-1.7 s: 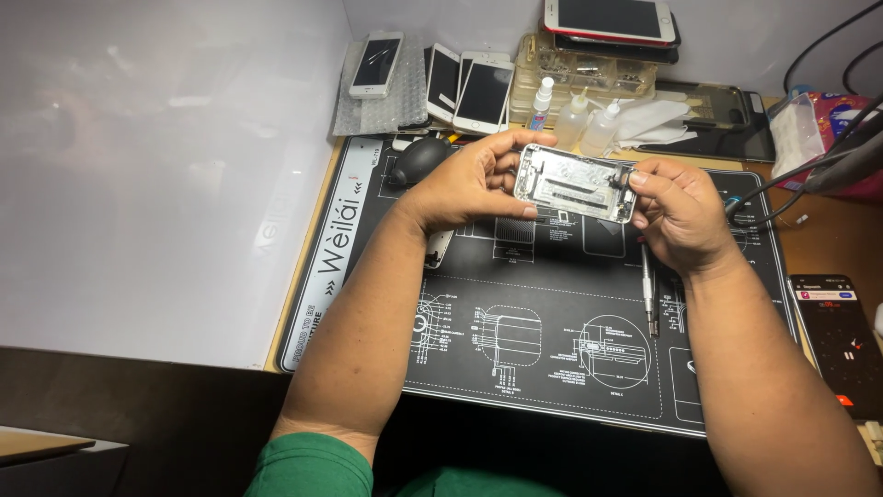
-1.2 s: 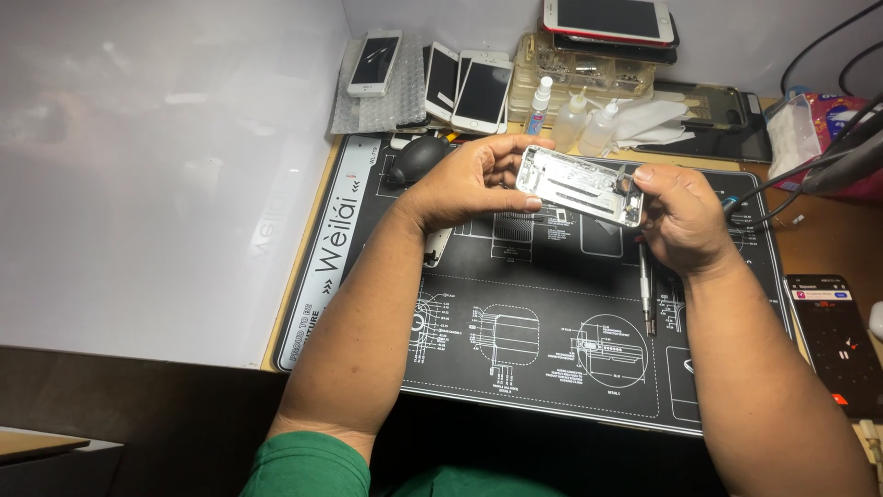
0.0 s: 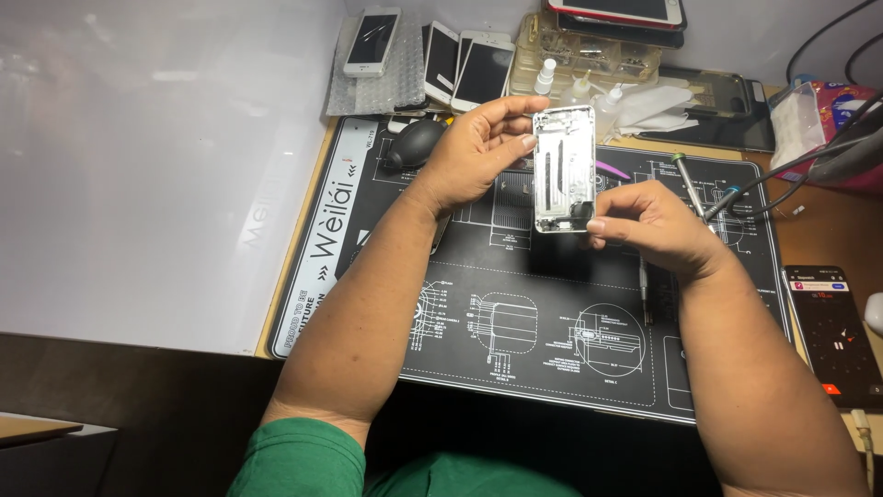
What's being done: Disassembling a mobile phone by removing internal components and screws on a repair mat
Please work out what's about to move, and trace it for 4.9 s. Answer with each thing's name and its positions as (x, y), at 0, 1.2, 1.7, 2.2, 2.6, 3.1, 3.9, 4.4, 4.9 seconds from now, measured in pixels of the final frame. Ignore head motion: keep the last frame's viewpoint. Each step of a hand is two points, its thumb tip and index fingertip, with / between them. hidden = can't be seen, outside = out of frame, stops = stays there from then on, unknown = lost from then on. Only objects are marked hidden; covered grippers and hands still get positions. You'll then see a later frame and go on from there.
silver phone back housing: (564, 170) (538, 270) (550, 277) stops
red-capped precision screwdriver: (643, 280) (643, 280) (643, 280) (643, 280) (638, 272) (654, 197) (557, 190) stops
left hand: (535, 144)/(547, 105) (529, 244)/(536, 231) (538, 234)/(550, 217) (500, 269)/(546, 226) (500, 264)/(539, 240) (499, 269)/(542, 231) (504, 269)/(521, 232) stops
right hand: (587, 225)/(597, 244) (643, 208)/(681, 233) (703, 174)/(707, 182) (664, 201)/(655, 185) (623, 251)/(662, 252) (654, 168)/(661, 190) (551, 216)/(567, 139) stops

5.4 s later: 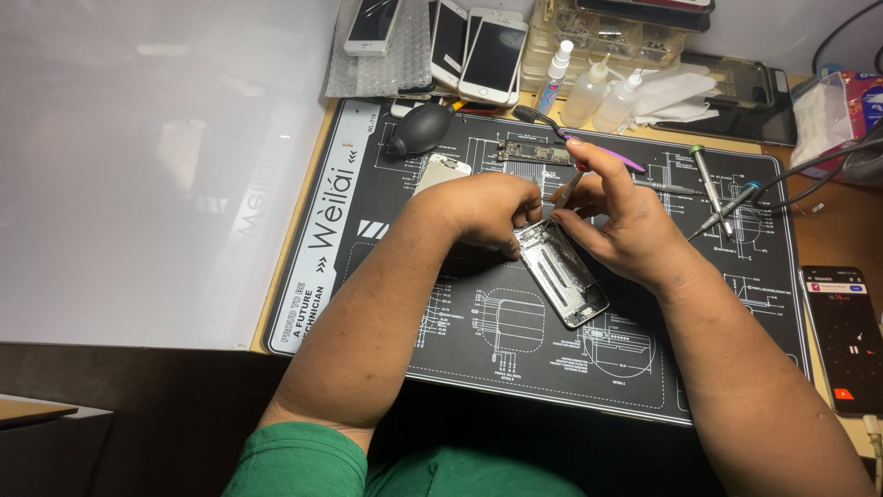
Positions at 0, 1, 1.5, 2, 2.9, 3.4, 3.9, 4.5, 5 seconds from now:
red-capped precision screwdriver: (567, 192) (567, 199) (563, 201) (561, 202) (565, 198) (580, 191) (597, 176) (604, 171) (618, 164)
left hand: (512, 259)/(528, 225) (512, 260)/(528, 224) (511, 263)/(528, 224) (511, 266)/(548, 215) (515, 265)/(550, 215) (528, 244)/(540, 216) (543, 220)/(544, 215) (537, 212)/(537, 212) (492, 176)/(493, 180)
right hand: (560, 216)/(572, 141) (567, 194)/(559, 156) (562, 206)/(561, 159) (554, 215)/(561, 156) (558, 214)/(566, 151) (583, 201)/(600, 132) (599, 187)/(637, 117) (601, 181)/(647, 114) (615, 171)/(660, 110)

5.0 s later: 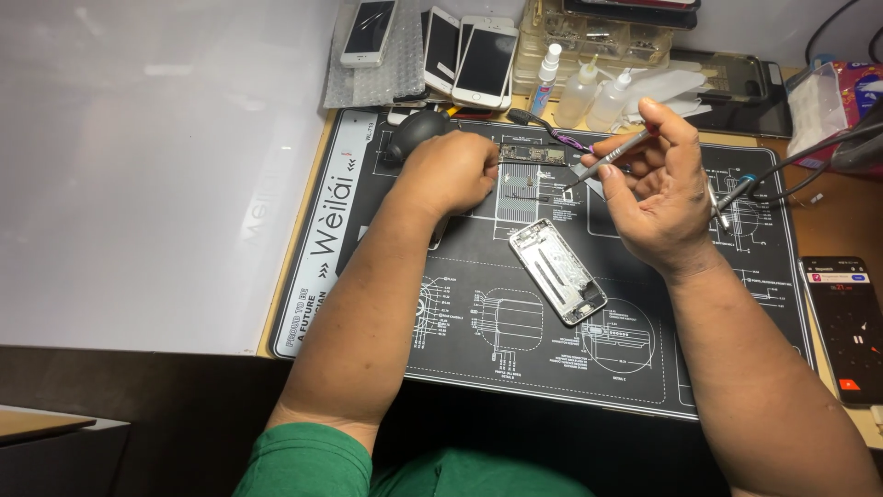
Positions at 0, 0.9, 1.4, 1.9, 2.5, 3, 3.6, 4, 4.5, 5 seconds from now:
red-capped precision screwdriver: (604, 162) (593, 169) (564, 190) (564, 190) (553, 200) stops
left hand: (485, 178)/(486, 182) (490, 173)/(487, 183) (513, 233)/(505, 231) (515, 233)/(503, 233) stops
right hand: (603, 169)/(643, 107) (592, 178)/(625, 112) (564, 202)/(580, 134) (563, 200)/(574, 135) (542, 211)/(547, 163) (548, 198)/(544, 161) (552, 196)/(552, 160) (553, 190)/(543, 162) (555, 196)/(546, 157) (547, 203)/(540, 164)

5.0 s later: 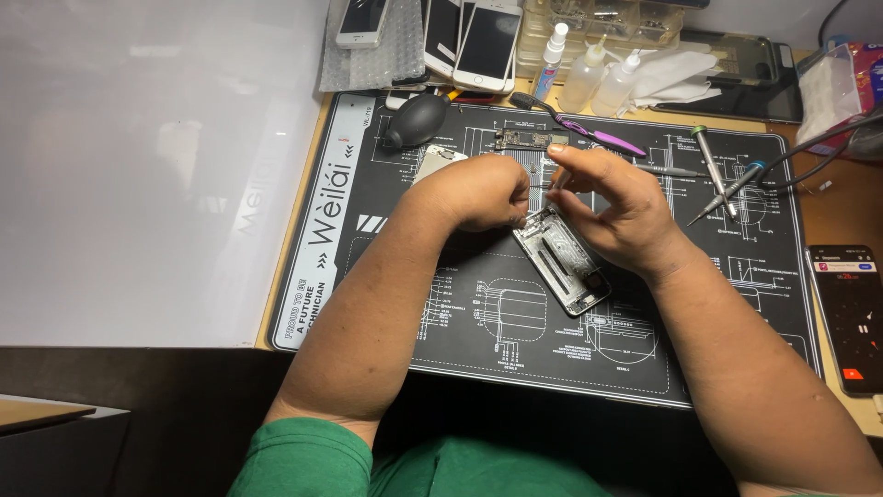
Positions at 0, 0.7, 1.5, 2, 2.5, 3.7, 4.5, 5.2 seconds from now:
red-capped precision screwdriver: (557, 188) (575, 171) (599, 154) (594, 158) (595, 157) (590, 162) (580, 176) (583, 174)
left hand: (527, 222)/(508, 220) (528, 213)/(517, 211) (503, 141)/(499, 139) (496, 163)/(494, 168) (488, 161)/(492, 166) (519, 215)/(504, 218) (510, 216)/(501, 222) (505, 220)/(504, 226)
right hand: (555, 190)/(548, 148) (576, 180)/(605, 111) (594, 164)/(636, 98) (591, 170)/(619, 100) (592, 168)/(620, 99) (590, 170)/(614, 106) (578, 190)/(591, 122) (579, 186)/(595, 119)

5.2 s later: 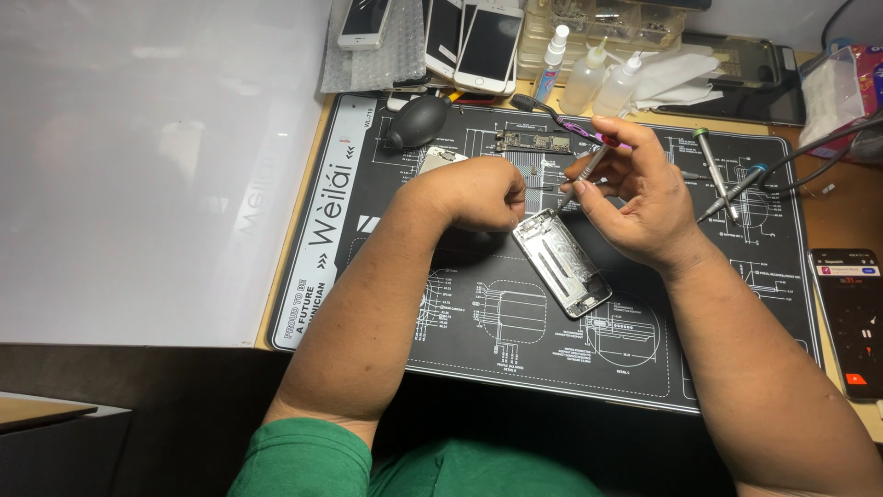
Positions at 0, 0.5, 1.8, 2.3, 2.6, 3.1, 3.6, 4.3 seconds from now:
silver phone back housing: (561, 264) (567, 266) (550, 281) (538, 278) (522, 267) stops
red-capped precision screwdriver: (584, 175) (597, 170) (618, 167) (594, 180) (593, 174) (572, 187) (564, 197) (564, 197)
left hand: (506, 221)/(505, 228) (523, 224)/(516, 224) (529, 239)/(508, 232) (532, 250)/(517, 236) (522, 237)/(521, 234) stops
right hand: (580, 187)/(596, 121) (597, 176)/(619, 114) (617, 164)/(628, 116) (586, 193)/(587, 139) (588, 190)/(604, 122) (568, 200)/(575, 138) (558, 201)/(556, 158) (566, 191)/(555, 160)

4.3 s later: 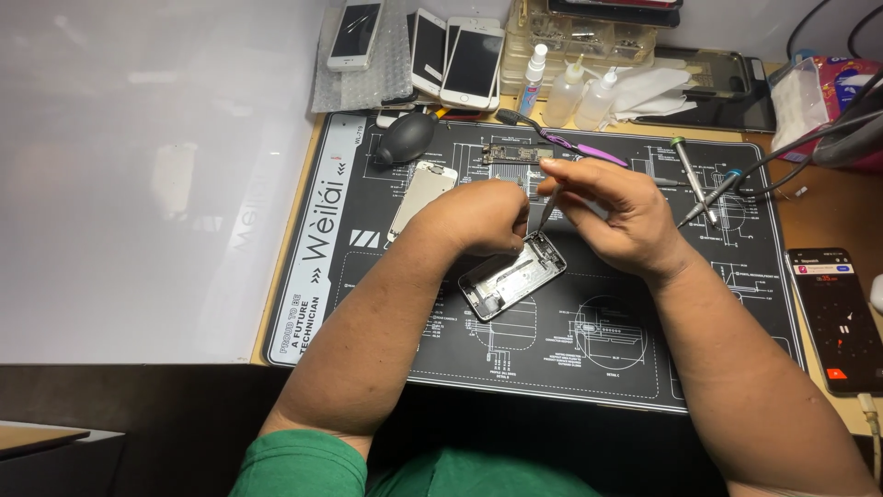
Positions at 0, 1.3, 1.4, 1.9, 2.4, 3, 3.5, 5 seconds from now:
red-capped precision screwdriver: (549, 206) (552, 199) (552, 201) (556, 196) (569, 182) (587, 167) (626, 147) (614, 156)
left hand: (508, 245)/(514, 244) (510, 246)/(511, 246) (508, 246)/(512, 246) (508, 245)/(511, 248) (523, 225)/(520, 216) (516, 199)/(520, 195) (518, 181)/(519, 181) (525, 240)/(533, 228)
right hand: (551, 200)/(539, 171) (550, 208)/(544, 152) (554, 208)/(543, 151) (556, 209)/(557, 142) (567, 197)/(594, 122) (579, 181)/(621, 110) (616, 158)/(665, 92) (606, 169)/(642, 98)

